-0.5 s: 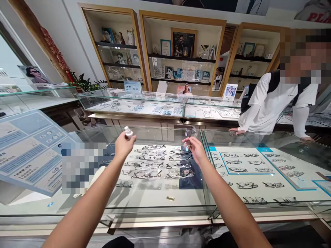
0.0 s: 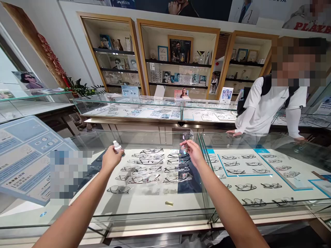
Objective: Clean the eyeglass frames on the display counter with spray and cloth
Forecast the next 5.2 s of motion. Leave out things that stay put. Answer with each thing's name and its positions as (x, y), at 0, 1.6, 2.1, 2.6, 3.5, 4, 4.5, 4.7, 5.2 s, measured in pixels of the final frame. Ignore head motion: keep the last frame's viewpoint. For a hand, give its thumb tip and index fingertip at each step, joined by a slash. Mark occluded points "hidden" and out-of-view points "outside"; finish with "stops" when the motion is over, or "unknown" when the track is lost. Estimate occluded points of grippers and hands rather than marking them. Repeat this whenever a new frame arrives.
small white spray bottle: (117, 147) (115, 151) (115, 151) (115, 151) (115, 151) (122, 141) (165, 143) (164, 144) (134, 138)
right hand: (187, 141)/(184, 144) (186, 143)/(184, 145) (186, 143)/(184, 145) (186, 144)/(184, 146) (186, 144)/(184, 146) (186, 142)/(183, 144) (183, 143)/(181, 147) stops

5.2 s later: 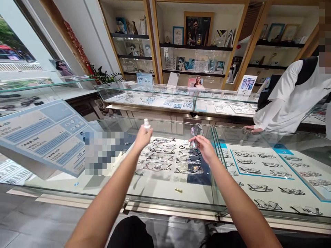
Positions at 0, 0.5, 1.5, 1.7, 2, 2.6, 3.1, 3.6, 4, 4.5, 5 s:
small white spray bottle: (147, 126) (127, 138) stops
cream cleaning cloth: (115, 165) (115, 161) (116, 152) (144, 141) (180, 133) (188, 135) (185, 138) (186, 137) (186, 136) (186, 136) (188, 140)
thin dark-rimmed eyeglasses: (195, 136) (194, 137) (196, 137) (196, 138) (197, 136) (196, 139) (192, 143) (192, 142) (192, 141) (193, 141) (201, 135)
left hand: (152, 130)/(151, 129) (133, 141)/(130, 139) (117, 149)/(111, 154) (140, 135)/(140, 138) (178, 128)/(176, 130) (187, 131)/(189, 133) (189, 134)/(190, 136) (189, 134)/(189, 135) (191, 137)/(190, 134) (190, 135)/(189, 134) (188, 132)/(192, 135)
right hand: (196, 137)/(193, 140) (196, 138)/(193, 141) (197, 138)/(194, 140) (197, 138)/(195, 140) (198, 136)/(195, 139) (194, 138)/(192, 142) (188, 144)/(186, 148) (188, 144)/(186, 148) (190, 142)/(187, 146) (190, 142)/(187, 147) (202, 133)/(198, 136)

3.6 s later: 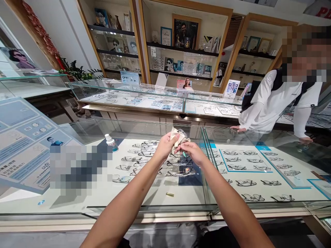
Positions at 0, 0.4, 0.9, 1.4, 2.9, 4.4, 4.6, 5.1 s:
cream cleaning cloth: (177, 139) (178, 138) (178, 138) (180, 142) (183, 147) stops
thin dark-rimmed eyeglasses: (184, 144) (184, 143) (185, 143) (193, 136) (188, 136) stops
left hand: (180, 135)/(180, 137) (183, 138)/(181, 136) (182, 137)/(181, 136) (180, 134)/(183, 137) (188, 140)/(188, 138) (190, 146)/(191, 141) (188, 141)/(188, 139) (189, 143)/(189, 140)
right hand: (180, 146)/(178, 150) (182, 144)/(179, 148) (182, 144)/(179, 149) (194, 134)/(189, 137) (187, 138)/(183, 138) (190, 136)/(187, 138) stops

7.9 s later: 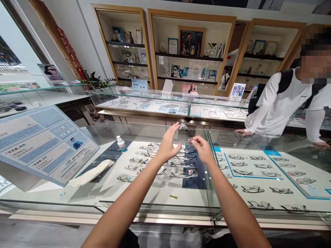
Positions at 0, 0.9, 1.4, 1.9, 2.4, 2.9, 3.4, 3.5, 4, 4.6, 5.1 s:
thin dark-rimmed eyeglasses: (188, 136) (191, 137) (191, 137) (187, 141) (187, 139) (189, 139) (189, 146) (188, 145) (184, 149) stops
thin metal-framed eyeglasses: hidden hidden hidden hidden hidden hidden hidden hidden (151, 171) (158, 160) (186, 136)
left hand: (180, 143)/(181, 126) (182, 145)/(183, 137) (182, 145)/(183, 136) (184, 147)/(186, 136) (189, 141)/(187, 144) (186, 140)/(186, 140) (187, 146)/(187, 145) (186, 145)/(187, 143) (150, 172)/(153, 172) (162, 162)/(161, 162) (186, 137)/(184, 139)
right hand: (192, 141)/(190, 144) (193, 139)/(192, 141) (195, 138)/(194, 139) (190, 142)/(189, 143) (190, 142)/(187, 141) (203, 135)/(207, 144) (202, 135)/(207, 144) (202, 135)/(207, 145) (201, 137)/(206, 147) (198, 138)/(203, 148) (190, 141)/(189, 142)

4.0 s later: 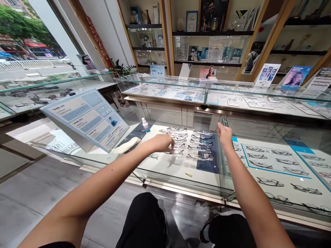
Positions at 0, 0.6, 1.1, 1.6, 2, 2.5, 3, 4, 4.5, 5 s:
thin metal-framed eyeglasses: (170, 149) (177, 140) (203, 120) (203, 124) (202, 122) (205, 120) (206, 124) (195, 116) (201, 125) (203, 126)
left hand: (170, 150)/(172, 150) (181, 142)/(180, 142) (205, 121)/(202, 123) (204, 126)/(202, 127) (201, 124)/(200, 125) (200, 124)/(199, 127) (204, 128)/(203, 130) (191, 117)/(189, 119) (202, 125)/(200, 127) (204, 127)/(203, 128)
right hand: (218, 122)/(223, 133) (216, 123)/(219, 134) (208, 126)/(206, 127) (205, 127)/(205, 130) (210, 125)/(209, 127) (219, 122)/(219, 117) (208, 125)/(207, 126) (210, 126)/(211, 129) (202, 130)/(201, 124) (202, 129)/(200, 128)

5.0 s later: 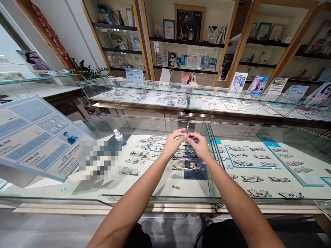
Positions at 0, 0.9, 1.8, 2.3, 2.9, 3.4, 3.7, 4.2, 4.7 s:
small white spray bottle: (120, 137) (119, 136) (177, 134) (178, 135) (180, 135) (178, 134) (154, 123) (117, 135) (111, 141)
thin metal-framed eyeglasses: (188, 134) (194, 131) (191, 130) (186, 137) (194, 129) (195, 128) (197, 128) (197, 130) (197, 132)
left hand: (189, 136)/(188, 136) (127, 138)/(121, 135) (173, 124)/(181, 135) (180, 130)/(181, 137) (185, 133)/(183, 139) (184, 132)/(182, 136) (159, 124)/(158, 124) (124, 138)/(121, 135) (118, 144)/(113, 141)
right hand: (187, 138)/(185, 136) (193, 135)/(191, 137) (191, 134)/(190, 138) (186, 138)/(185, 143) (193, 134)/(191, 137) (195, 132)/(193, 135) (197, 131)/(196, 134) stops

